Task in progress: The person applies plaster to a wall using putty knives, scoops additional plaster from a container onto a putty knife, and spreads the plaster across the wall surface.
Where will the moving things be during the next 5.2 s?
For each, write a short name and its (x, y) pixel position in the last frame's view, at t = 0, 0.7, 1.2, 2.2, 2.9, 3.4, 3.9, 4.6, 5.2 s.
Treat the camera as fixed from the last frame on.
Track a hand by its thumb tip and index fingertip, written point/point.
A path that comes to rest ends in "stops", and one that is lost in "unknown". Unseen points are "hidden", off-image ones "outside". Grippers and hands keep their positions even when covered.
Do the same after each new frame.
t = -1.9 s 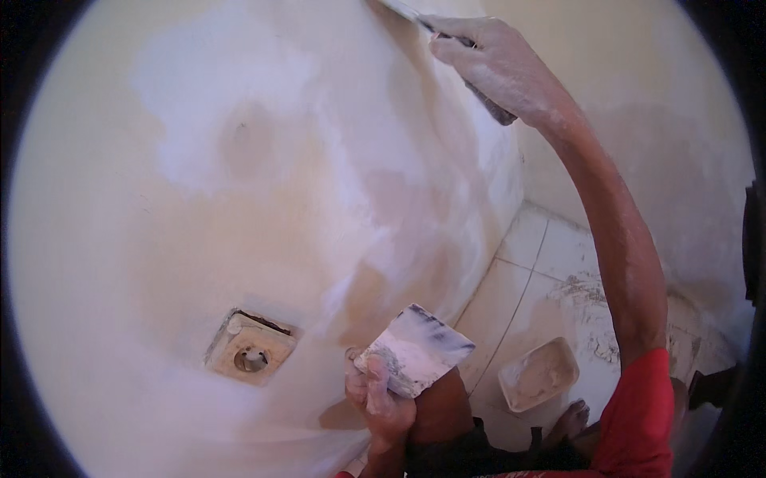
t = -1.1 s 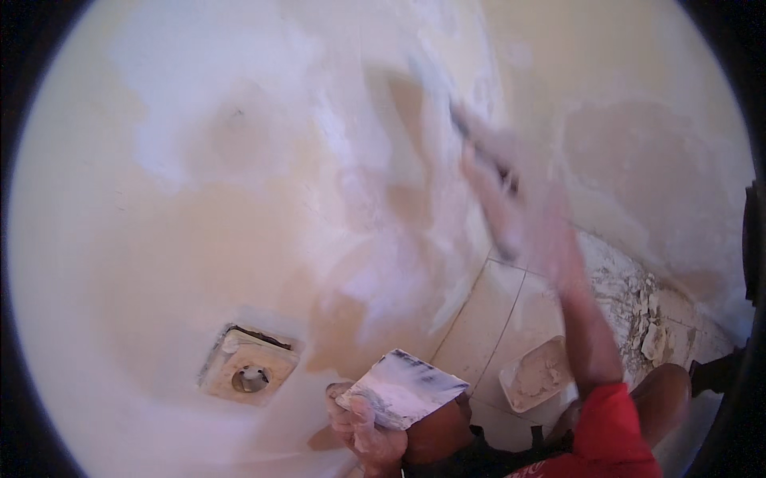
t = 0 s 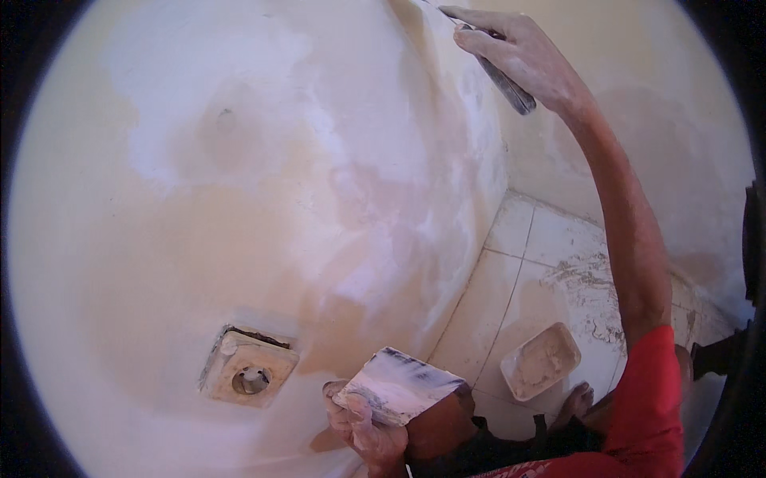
putty knife with dark handle: (473, 42) (425, 278) (421, 135) (417, 235) (488, 260) (522, 247) (536, 207) (441, 175) (442, 138)
wide flat metal scraper: (397, 386) (372, 435) (367, 429) (357, 431) (401, 287) (392, 260) (363, 382) (390, 412) (412, 425)
left hand: (351, 400)/(356, 391) (322, 446)/(321, 428) (319, 441)/(312, 428) (313, 438)/(310, 409) (368, 281)/(377, 270) (356, 299)/(349, 286) (375, 386)/(375, 374) (378, 428)/(370, 415) (389, 443)/(384, 432)
right hand: (461, 38)/(456, 21) (443, 307)/(433, 267) (432, 163)/(426, 117) (441, 268)/(429, 228) (518, 272)/(498, 247) (553, 264)/(530, 274) (557, 241)/(529, 230) (455, 199)/(451, 166) (452, 153)/(444, 121)

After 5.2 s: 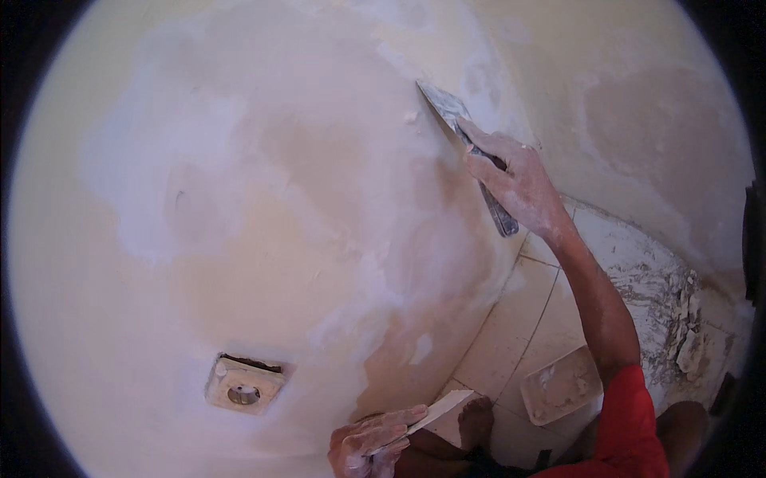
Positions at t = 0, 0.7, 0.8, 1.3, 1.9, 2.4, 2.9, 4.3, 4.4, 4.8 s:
putty knife with dark handle: (467, 140) (459, 139) (451, 121) (494, 116) (443, 218) (429, 173) (448, 131) (464, 153) (457, 150) (451, 124)
wide flat metal scraper: (421, 422) (428, 418) (426, 416) (429, 413) (428, 412) (431, 411) (435, 410) (407, 434) stops
left hand: (397, 435)/(395, 424) (402, 438)/(392, 425) (404, 437)/(396, 425) (404, 431)/(398, 420) (397, 429)/(397, 418) (403, 429)/(405, 422) (407, 426)/(409, 420) (379, 449)/(365, 446) (377, 450)/(365, 447) (383, 448)/(379, 440)
right hand: (477, 156)/(469, 121) (489, 176)/(468, 132) (482, 153)/(456, 114) (501, 138)/(493, 104) (459, 249)/(449, 204) (449, 206)/(434, 161) (459, 165)/(451, 118) (489, 141)/(488, 126) (484, 138)/(481, 123) (466, 110)/(463, 91)

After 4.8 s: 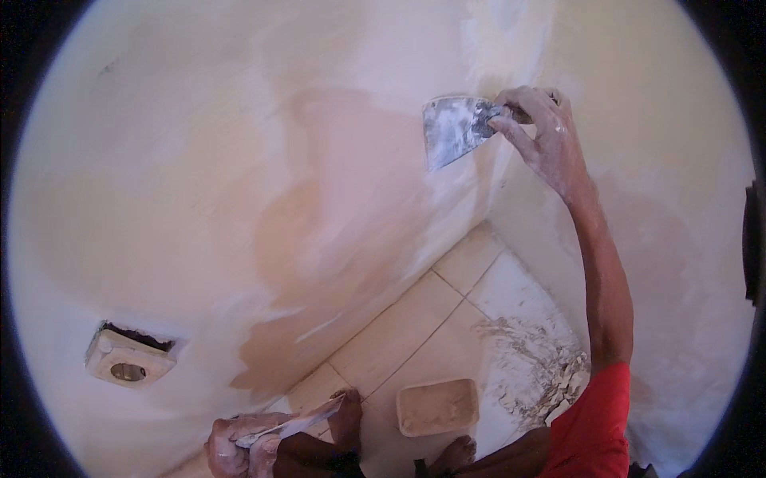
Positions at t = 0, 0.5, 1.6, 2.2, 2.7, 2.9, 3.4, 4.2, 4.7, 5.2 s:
putty knife with dark handle: (476, 122) (501, 145) (530, 196) (458, 241) (442, 311) (535, 234) (523, 16) (444, 166) outside (467, 55)
wide flat metal scraper: (293, 424) (299, 409) (273, 396) (376, 274) (387, 273) (327, 295) (310, 358) (297, 387) (322, 389) (313, 395)
left hand: (267, 433)/(262, 421) (271, 416)/(266, 405) (224, 387)/(226, 378) (325, 239)/(330, 230) (330, 301)/(338, 294) (295, 313)/(303, 305) (290, 364)/(288, 353) (284, 391)/(275, 387) (304, 399)/(298, 390) (294, 405)/(282, 397)
right hand: (500, 120)/(508, 104) (526, 145)/(537, 137) (537, 220)/(514, 202) (469, 278)/(476, 239) (480, 323)/(458, 338) (534, 270)/(514, 257) (544, 69)/(535, 26) (445, 204)/(455, 167) outside (491, 112)/(479, 56)

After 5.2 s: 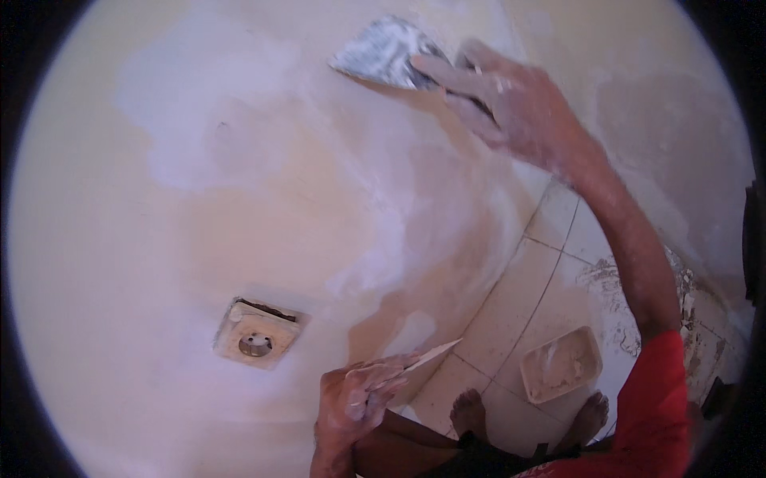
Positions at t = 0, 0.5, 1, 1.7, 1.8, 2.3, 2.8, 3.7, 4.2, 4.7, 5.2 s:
putty knife with dark handle: (414, 69) (476, 213) (473, 206) (468, 197) (481, 231) (494, 193) (506, 155) (520, 174) (509, 183) (462, 175) (512, 180)
wide flat metal scraper: (413, 363) (418, 363) (426, 354) (420, 361) (420, 361) (423, 355) (423, 356) (427, 352) (426, 357) (427, 364) (429, 375)
left hand: (401, 376)/(387, 368) (407, 378)/(391, 372) (405, 370)/(403, 359) (408, 377)/(394, 370) (410, 378)/(394, 369) (401, 374)/(394, 362) (407, 377)/(396, 365) (413, 370)/(407, 357) (416, 376)/(409, 360) (412, 385)/(404, 370) (405, 398)/(396, 387)
right hand: (458, 98)/(422, 64) (493, 240)/(483, 211) outside (491, 229)/(480, 198) (498, 251)/(488, 222) outside (523, 183)/(508, 153) (541, 188)/(527, 162) (533, 197)/(521, 171) (464, 216)/(464, 173) (508, 182)/(505, 168)

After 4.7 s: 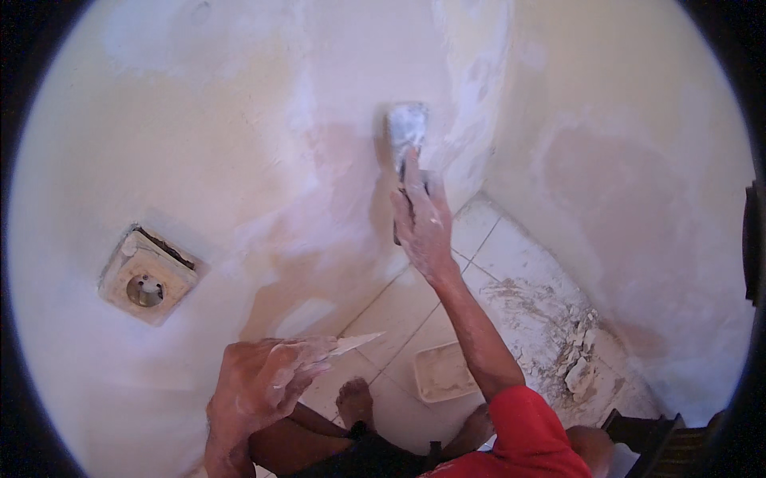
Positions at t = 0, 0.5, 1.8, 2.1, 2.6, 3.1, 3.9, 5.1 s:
putty knife with dark handle: (407, 158) (453, 178) (426, 160) (341, 207) (358, 190) (425, 143) (449, 16) (471, 148)
wide flat metal scraper: (337, 347) (341, 360) (322, 365) (315, 365) (306, 363) (317, 366) (319, 359) (323, 349)
left hand: (317, 368)/(313, 350) (312, 383)/(303, 368) (298, 375)/(286, 370) (299, 376)/(284, 367) (290, 373)/(274, 370) (299, 377)/(282, 370) (294, 375)/(289, 359) (303, 372)/(298, 355)
right hand: (396, 199)/(410, 157) (451, 178)/(448, 166) (418, 168)/(418, 158) (349, 236)/(362, 187) (366, 219)/(380, 175) (414, 153)/(427, 129) (455, 50)/(458, 7) (468, 168)/(472, 139)

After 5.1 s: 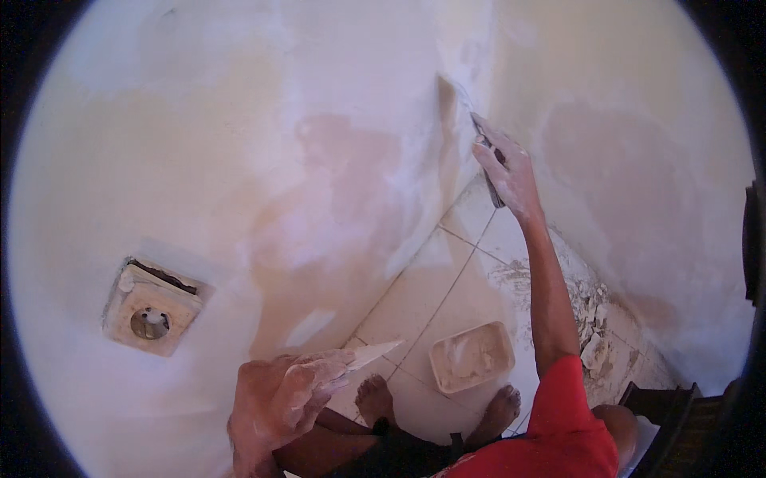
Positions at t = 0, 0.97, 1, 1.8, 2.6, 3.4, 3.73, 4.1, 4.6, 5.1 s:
putty knife with dark handle: (481, 134) (460, 200) (466, 189) (420, 185) (385, 258) (402, 270) (361, 272) (387, 194) (392, 319) (377, 264)
wide flat metal scraper: (356, 357) (377, 356) (380, 359) (371, 357) (386, 372) (428, 390) (424, 405) (427, 427) (365, 397) (379, 393)
left hand: (335, 384)/(330, 368) (357, 380)/(352, 363) (361, 383)/(354, 366) (342, 379)/(342, 367) (361, 397)/(368, 376) (403, 423)/(416, 398) (396, 425)/(409, 403) (410, 440)/(415, 426) (352, 401)/(349, 387) (379, 389)/(358, 386)
right hand: (480, 154)/(481, 124) (455, 206)/(455, 186) (460, 193)/(457, 179) (420, 215)/(426, 179) (403, 275)/(406, 235) (404, 288)/(403, 251) (372, 302)/(367, 263) (391, 234)/(396, 186) (385, 320)/(397, 297) (366, 286)/(385, 260)

